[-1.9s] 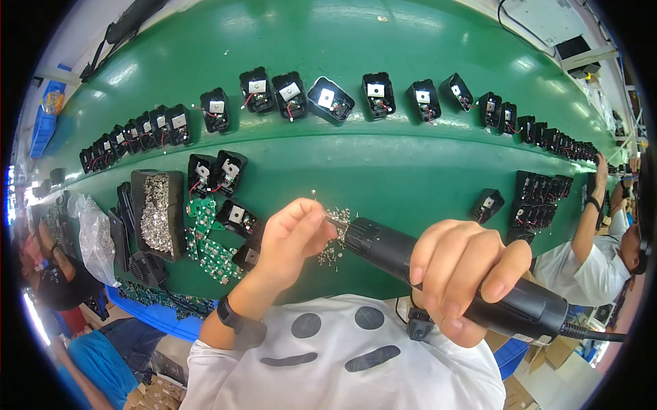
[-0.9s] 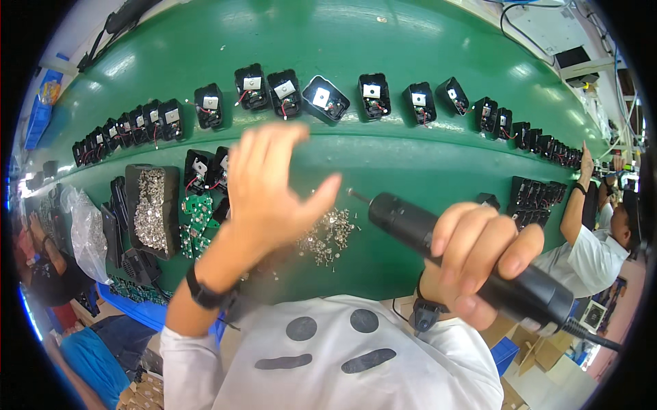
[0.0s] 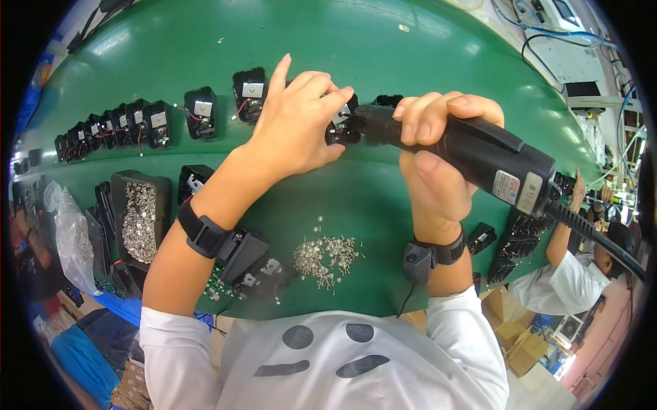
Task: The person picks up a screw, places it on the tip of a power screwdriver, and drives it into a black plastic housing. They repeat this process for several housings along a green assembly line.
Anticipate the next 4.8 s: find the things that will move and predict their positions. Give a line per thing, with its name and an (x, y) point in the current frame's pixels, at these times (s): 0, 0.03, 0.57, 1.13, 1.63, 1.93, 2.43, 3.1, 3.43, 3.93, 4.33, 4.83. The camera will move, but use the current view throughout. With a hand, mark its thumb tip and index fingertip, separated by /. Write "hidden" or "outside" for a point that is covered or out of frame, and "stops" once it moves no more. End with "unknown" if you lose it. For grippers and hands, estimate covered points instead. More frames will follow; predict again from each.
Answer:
black power screwdriver: (462, 149) (462, 148) (417, 116) (474, 305) (468, 353) (470, 371) (452, 359) (458, 345) (520, 240) (480, 143) (474, 137) (465, 133)
black plastic housing: (388, 101) (388, 101) (388, 101) (388, 101) (388, 101) (388, 101) (388, 101) (388, 101) (388, 101) (366, 117) (364, 116) (360, 115)
small silver screw: hidden hidden hidden hidden hidden (338, 257) (334, 254) (342, 241) (419, 145) hidden hidden hidden
left hand: (333, 141)/(348, 95) (332, 141)/(347, 95) (329, 134)/(344, 96) (320, 165)/(338, 121) (312, 221)/(316, 214) (320, 245)/(324, 238) (319, 246)/(336, 247) (328, 220)/(340, 233) (348, 171)/(346, 111) (353, 144)/(357, 89) (353, 142)/(359, 88) (355, 134)/(350, 100)
right hand: (420, 155)/(464, 103) (420, 154)/(463, 102) (360, 136)/(374, 84) (431, 307)/(467, 271) (431, 369)/(451, 362) outside/(494, 403) (430, 406)/(490, 397) (430, 396)/(490, 389) (488, 276)/(550, 239) (441, 149)/(484, 106) (430, 144)/(473, 95) (405, 140)/(430, 100)

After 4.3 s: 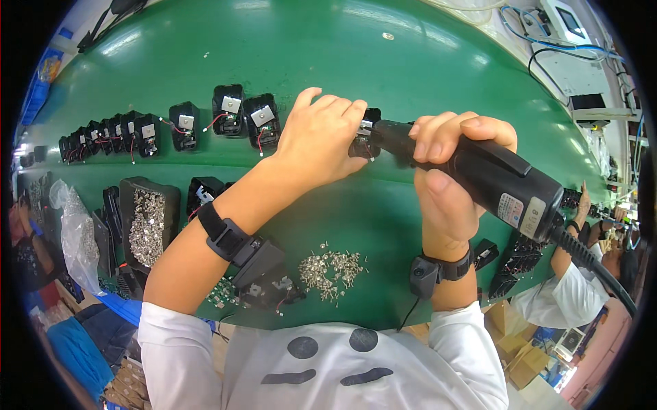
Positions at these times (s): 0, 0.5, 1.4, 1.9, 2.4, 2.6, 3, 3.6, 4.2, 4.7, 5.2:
black power screwdriver: (474, 169) (466, 163) (489, 298) (501, 328) (502, 319) (505, 315) (536, 200) (508, 167) (504, 170) (505, 322) (505, 346)
black plastic housing: (366, 134) (362, 134) (376, 151) stops
black plastic housing: (437, 170) (437, 170) (437, 170) (437, 170) (437, 170) (437, 170) (437, 170) (410, 141) (411, 148) (429, 160) (429, 160)
small silver screw: hidden hidden hidden (365, 236) (379, 236) (382, 237) (444, 155) hidden hidden hidden hidden
left hand: (356, 157)/(362, 104) (357, 150)/(353, 115) (317, 246)/(321, 239) (356, 245)/(362, 233) (367, 229)/(387, 234) (369, 228)/(385, 234) (392, 197)/(396, 136) (390, 160)/(394, 111) (381, 159)/(396, 110) (330, 248)/(335, 241) (344, 247)/(343, 249)
right hand: (429, 175)/(477, 124) (406, 167)/(432, 129) (469, 319)/(516, 274) (501, 372)/(551, 338) (504, 359)/(553, 328) (504, 355)/(554, 321) (528, 215)/(564, 172) (483, 168)/(517, 127) (466, 166)/(497, 137) (494, 339)/(523, 300) (475, 356)/(514, 332)

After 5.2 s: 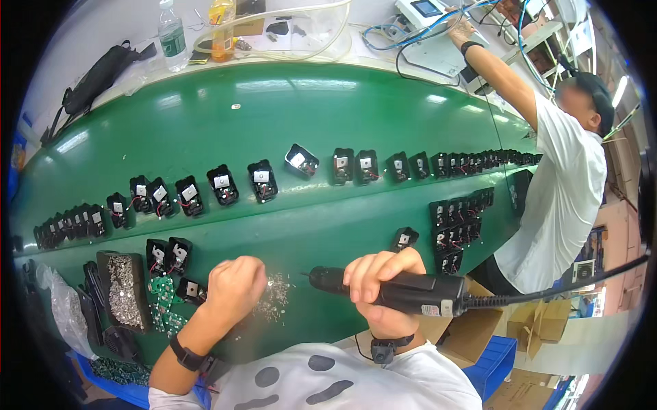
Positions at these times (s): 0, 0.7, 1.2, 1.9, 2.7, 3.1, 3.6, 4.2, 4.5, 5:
black power screwdriver: (390, 290) (389, 288) (388, 278) (406, 209) (361, 161) (347, 167) (339, 176) (381, 257) (390, 267) (395, 254)
black plastic housing: (302, 161) (302, 161) (302, 161) (300, 163) (296, 177) (291, 178) (291, 178) (280, 177) stops
black plastic housing: hidden hidden hidden hidden hidden hidden hidden (235, 306) (233, 310) (272, 238)
small silver screw: hidden (273, 267) (289, 260) (321, 184) hidden hidden hidden hidden hidden hidden
left hand: (259, 273)/(256, 273) (260, 260)/(270, 267) (279, 239)/(287, 262) (305, 181)/(283, 137) (295, 197)/(296, 157) (292, 196)/(292, 160) (289, 197)/(290, 154) (246, 322)/(224, 295) (243, 318)/(220, 293) (273, 252)/(268, 209)
right hand: (367, 309)/(386, 275) (382, 319)/(409, 276) (397, 309)/(427, 263) (393, 222)/(427, 184) (334, 169)/(351, 134) (309, 178)/(321, 149) (314, 186)/(329, 148) (363, 271)/(375, 232) (365, 278)/(384, 243) (364, 269)/(380, 231)

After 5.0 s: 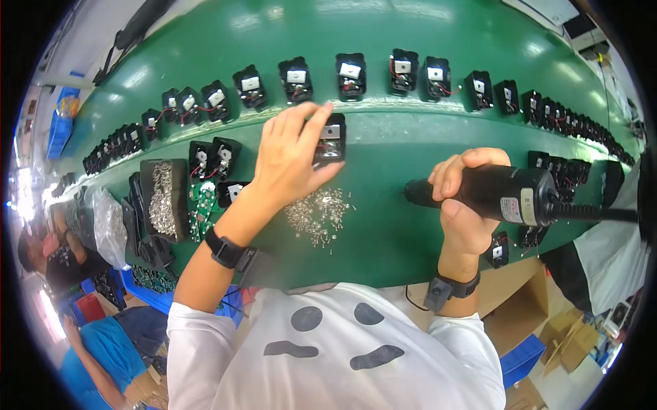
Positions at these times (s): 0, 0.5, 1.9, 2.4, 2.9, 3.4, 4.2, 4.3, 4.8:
black power screwdriver: (488, 193) (481, 183) (386, 251) (403, 253) (380, 182) (368, 175) (377, 259) (398, 280) (416, 303)
black plastic housing: hidden (302, 145) (302, 145) (302, 145) (315, 147) (313, 147) (315, 148) (302, 150) (302, 150)
small silver screw: hidden hidden (312, 195) (326, 210) hidden hidden hidden hidden hidden
left hand: (335, 164)/(331, 107) (306, 189)/(306, 182) (298, 183)/(314, 197) (317, 202)/(332, 197) (314, 176)/(315, 122) (329, 168)/(321, 121) (337, 171)/(323, 121) (327, 188)/(316, 149) (317, 245)/(311, 240)
right hand: (442, 203)/(474, 154) (453, 196)/(481, 143) (400, 321)/(502, 272) (411, 328)/(494, 269) (349, 199)/(392, 143) (335, 198)/(375, 138) (348, 270)/(382, 239) (371, 304)/(425, 291) (388, 333)/(436, 325)

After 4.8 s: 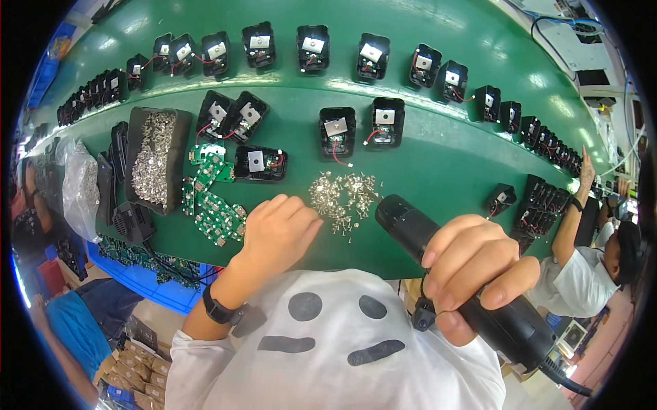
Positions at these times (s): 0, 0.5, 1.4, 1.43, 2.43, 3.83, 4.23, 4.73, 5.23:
black power screwdriver: (467, 282) (462, 320) (514, 205) (512, 204) (497, 175) (487, 187) (520, 233) (518, 223) (519, 225)
black plastic housing: (386, 122) (386, 122) (386, 122) (386, 122) (388, 128) (391, 127) (367, 100) (248, 19) (262, 34)
small silver screw: hidden (335, 218) (415, 120) (414, 121) hidden hidden hidden hidden hidden
left hand: (316, 226)/(312, 220) (314, 194)/(330, 182) (375, 199)/(380, 169) (370, 182)/(379, 147) (376, 151)/(390, 102) (384, 147)/(392, 105) (360, 122)/(360, 58) (245, 37)/outside (271, 86)/(275, 30)
right hand: (434, 312)/(491, 297) (457, 384)/(514, 367) (490, 236)/(554, 194) (486, 221)/(545, 182) (468, 182)/(516, 148) (440, 181)/(479, 159) (488, 242)/(534, 209) (487, 217)/(518, 193) (494, 224)/(525, 199)

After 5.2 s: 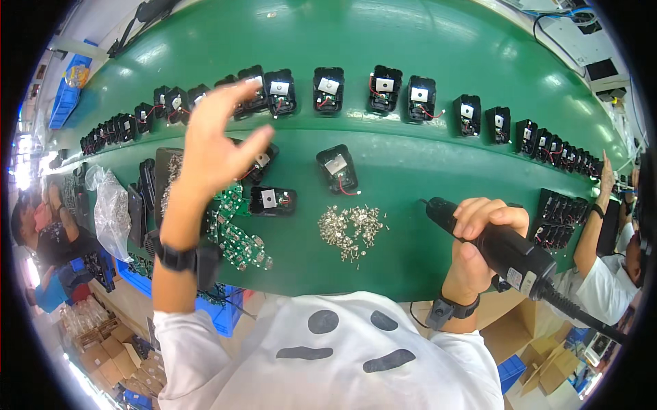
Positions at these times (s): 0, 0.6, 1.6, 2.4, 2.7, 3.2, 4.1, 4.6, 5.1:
black power screwdriver: (491, 243) (504, 240) (517, 232) (520, 233) (523, 227) (520, 230) (515, 231) (516, 237) (516, 242)
black plastic housing: (328, 90) (328, 90) (328, 90) (341, 87) (348, 86) (361, 85) stops
black plastic housing: (338, 169) (360, 102) (315, 74) hidden hidden (345, 90) stops
black plastic housing: (421, 98) (421, 98) (421, 98) (421, 98) (421, 98) (431, 99) (526, 115) (526, 115) (527, 128)
left hand: (265, 134)/(260, 87) (346, 127)/(365, 67) (309, 99)/(313, 30) (329, 110)/(339, 52) (362, 113)/(395, 57) (417, 121)/(418, 68) (485, 146)/(491, 91) (492, 141)/(495, 100) (449, 137)/(461, 77)
right hand: (463, 244)/(499, 216) (471, 238)/(503, 210) (482, 231)/(510, 201) (488, 230)/(515, 202) (491, 225)/(517, 197) (485, 227)/(513, 200) (481, 228)/(507, 201) (482, 233)/(508, 208) (485, 236)/(510, 210)

